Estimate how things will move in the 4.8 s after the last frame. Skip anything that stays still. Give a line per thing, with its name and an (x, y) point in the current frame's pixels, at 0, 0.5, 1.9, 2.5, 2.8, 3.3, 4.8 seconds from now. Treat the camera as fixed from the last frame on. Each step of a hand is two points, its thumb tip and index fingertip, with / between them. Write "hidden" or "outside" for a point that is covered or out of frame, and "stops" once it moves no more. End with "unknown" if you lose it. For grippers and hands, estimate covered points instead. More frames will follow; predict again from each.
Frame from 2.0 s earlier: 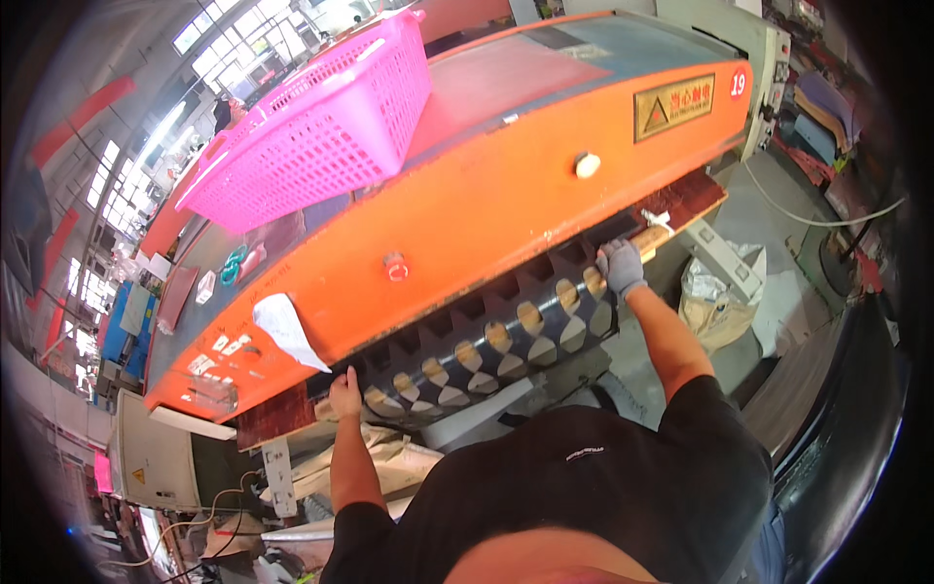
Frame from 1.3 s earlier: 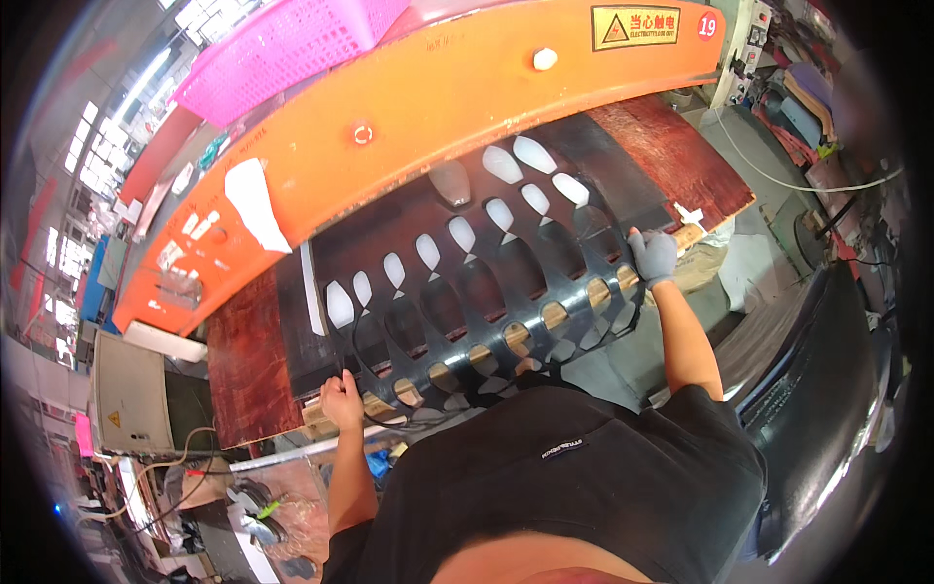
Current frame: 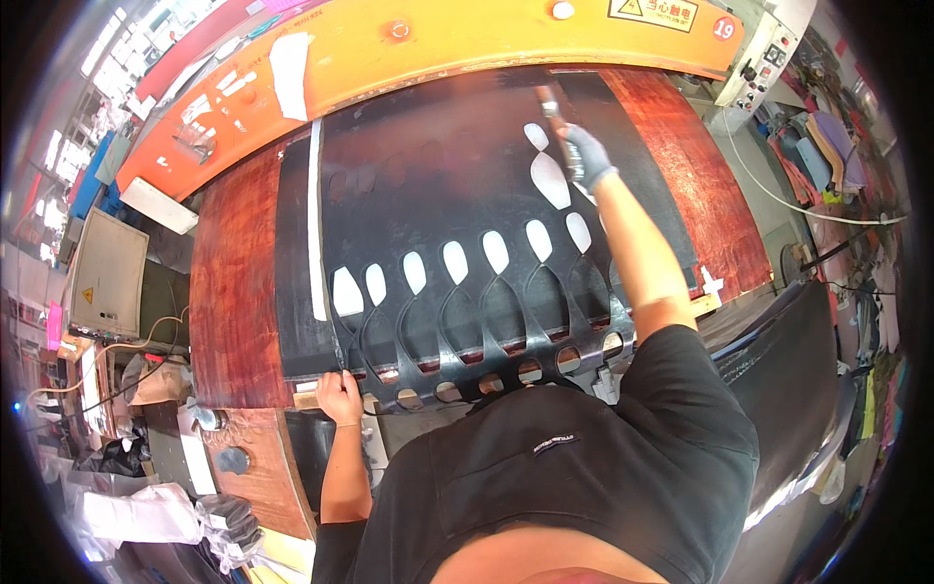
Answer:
black rubber sheet with cutouts: (467, 234) (467, 234) (485, 240) (471, 239) (468, 227) (462, 221) (484, 226)
sole-shaped metal cutting die: (559, 131) (663, 199) (669, 209) stops
bunch of black cut soles: hidden hidden hidden hidden (370, 274) (389, 166) (454, 251)
left hand: (347, 373)/(344, 387) (341, 358)/(337, 362) (343, 317)/(351, 321) (352, 317)/(365, 315) (353, 320)/(375, 314) (348, 327)/(342, 316) (438, 296)/(427, 299)
right hand: (560, 134)/(553, 132) (658, 231)/(673, 208) (658, 290)/(665, 278) (455, 321)/(443, 290) (374, 318)/(365, 293) (400, 201)/(399, 196) (478, 314)/(450, 280)

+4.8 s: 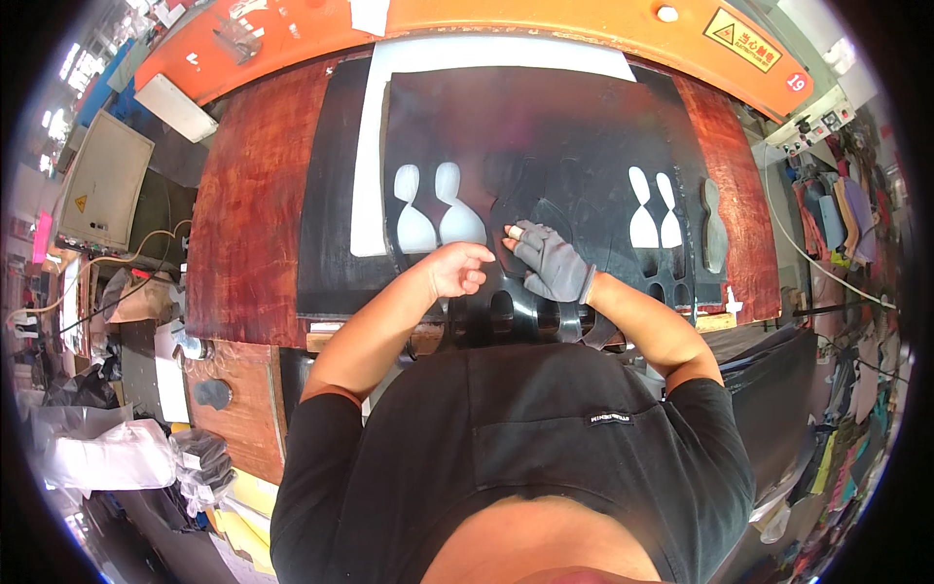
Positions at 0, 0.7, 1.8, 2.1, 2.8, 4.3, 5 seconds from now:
black rubber sheet with cutouts: (537, 190) (537, 190) (537, 190) (537, 190) (537, 190) (524, 203) (533, 213)
bunch of black cut soles: (518, 212) (575, 106) (646, 133) (607, 232) (625, 132) (270, 244) (286, 229)
left hand: (492, 254)/(479, 254) (482, 248)/(481, 251) (540, 267)/(527, 239) (577, 257)/(572, 255) (553, 189)/(564, 206) (273, 255)/(255, 259) (363, 255)/(370, 263)
right hand: (527, 280)/(509, 240) (587, 105)/(585, 112) (647, 155)/(645, 136) (611, 287)/(603, 255) (630, 125)/(636, 113) (680, 256)/(694, 241) (672, 245)/(665, 248)

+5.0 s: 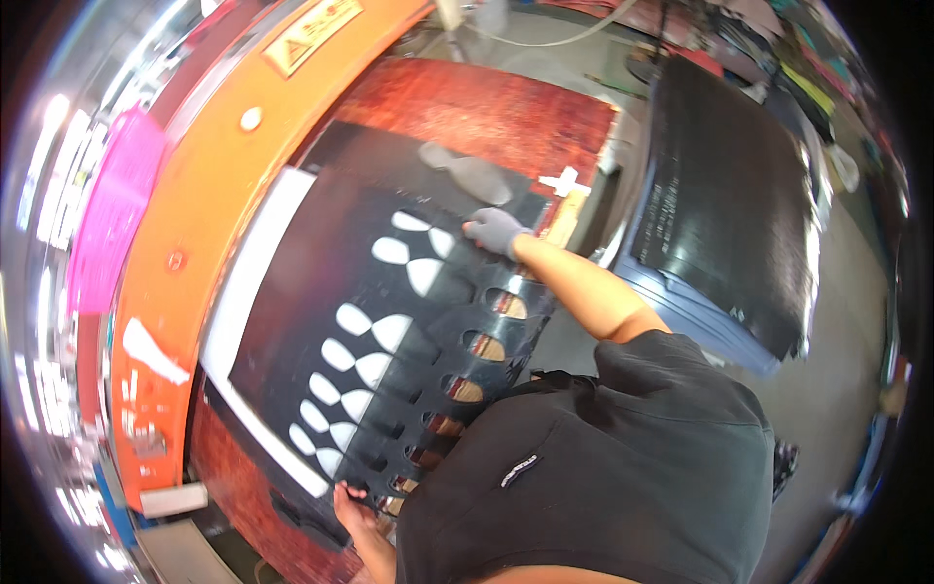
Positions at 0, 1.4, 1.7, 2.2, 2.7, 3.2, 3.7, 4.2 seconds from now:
black rubber sheet with cutouts: (387, 333) (384, 326) (380, 327) (354, 347) (351, 346) (342, 346) stops
sole-shaped metal cutting die: (467, 174) (467, 174) (467, 174) (467, 174) (467, 174) (467, 174) (435, 155) (271, 326)
left hand: (336, 485)/(345, 483) (321, 476)/(330, 477) (317, 473)/(327, 474) (309, 461)/(318, 464) (296, 444)/(305, 448) (297, 447)/(285, 437) (297, 442)/(289, 434) (297, 437)/(288, 429)
right hand: (467, 229)/(473, 232) (464, 233)/(471, 233) (462, 234)/(468, 233) (458, 218)/(462, 223) (419, 187)/(424, 182) (406, 189)/(413, 176) (449, 164)/(459, 146) (297, 309)/(297, 294)

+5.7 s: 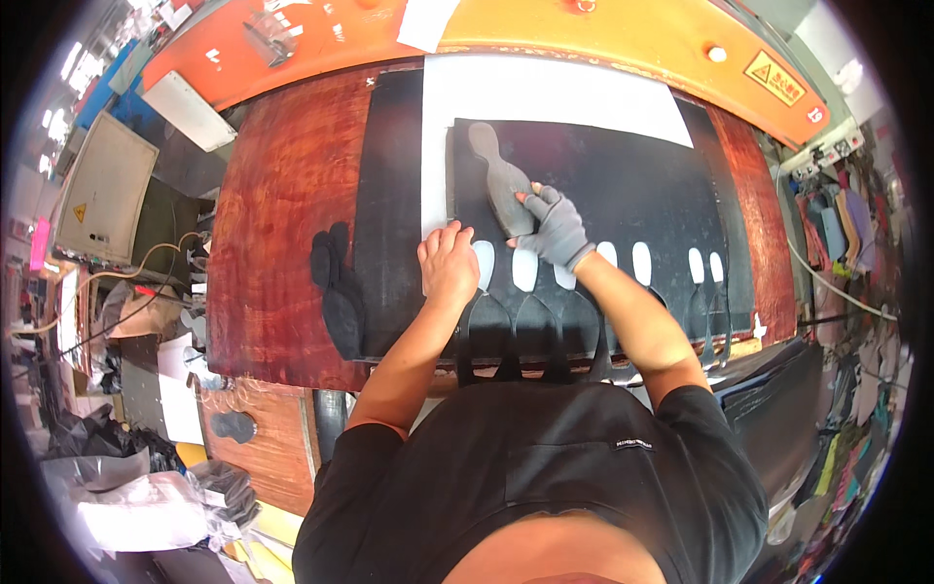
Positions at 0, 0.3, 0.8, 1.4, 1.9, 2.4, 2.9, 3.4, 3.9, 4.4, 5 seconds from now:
sole-shaped metal cutting die: (502, 180) (489, 176) (489, 179) (484, 173) (480, 169) (478, 168) (479, 166) (480, 165) (482, 178) stops
left hand: (468, 248)/(468, 231) (468, 250)/(467, 233) (466, 248)/(467, 233) (473, 248)/(466, 234) (473, 250)/(466, 233) (447, 128)/(445, 123) (452, 123)/(455, 127) (457, 128)/(452, 135) (448, 133)/(446, 130) (459, 205)/(457, 187) (456, 205)/(458, 187)
right hand: (512, 246)/(517, 193) (484, 243)/(500, 193) (498, 242)/(505, 189) (473, 217)/(497, 164) (473, 208)/(489, 163) (470, 210)/(486, 169) (470, 213)/(484, 173) (470, 212)/(484, 173) (482, 193)/(488, 169) (481, 178)/(489, 159) (469, 199)/(482, 157)

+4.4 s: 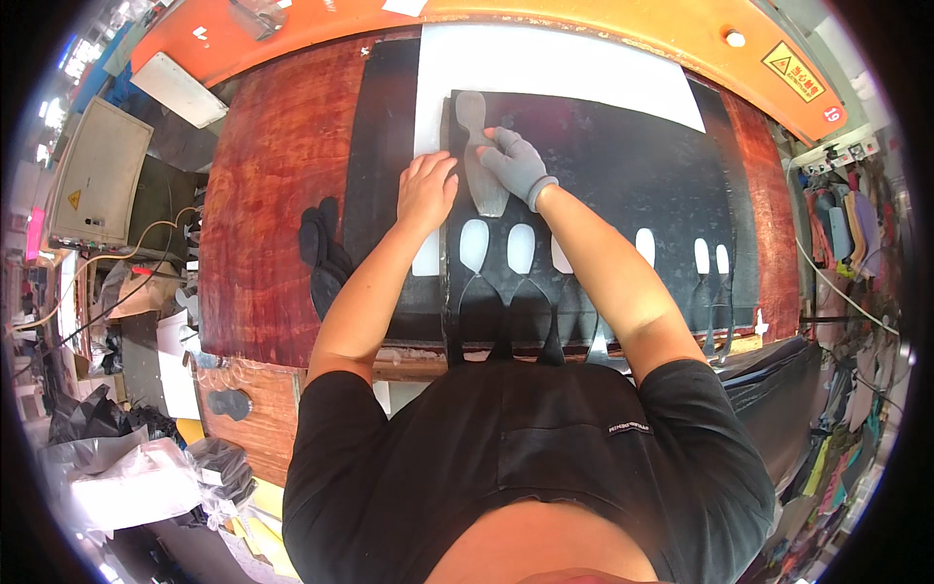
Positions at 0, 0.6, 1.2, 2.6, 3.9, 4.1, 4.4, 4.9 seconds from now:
black rubber sheet with cutouts: (591, 216) (591, 216) (591, 216) (591, 216) (587, 222) (597, 222) (612, 225) (594, 225)
left hand: (454, 180)/(453, 161) (452, 179)/(454, 160) (451, 181)/(455, 161) (451, 182)/(453, 160) (436, 177)/(437, 160) stops
right hand: (477, 152)/(488, 132) (464, 174)/(480, 130) (462, 166)/(483, 127) (458, 166)/(472, 140) (712, 203)/(722, 207) (713, 201)/(718, 199) (669, 238)/(677, 239) (664, 245)/(672, 242)

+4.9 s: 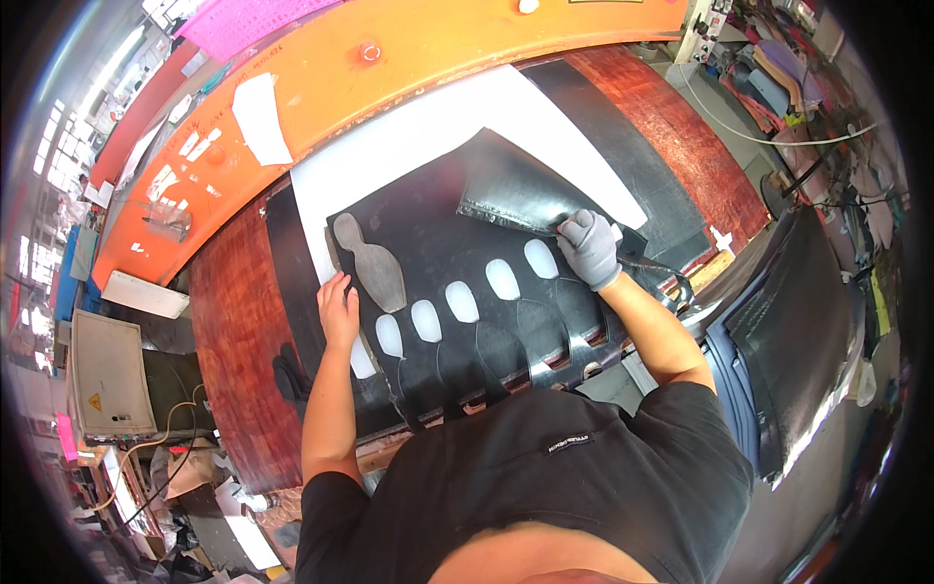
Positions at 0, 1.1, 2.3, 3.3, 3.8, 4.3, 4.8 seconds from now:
black rubber sheet with cutouts: (482, 266) (487, 274) (452, 278) stops
right hand: (562, 240)/(564, 234) (597, 215)/(605, 195) (400, 311)/(392, 248) (392, 274)/(394, 238) (385, 291)/(378, 244) (398, 275)/(399, 234) (648, 272)/(660, 252)

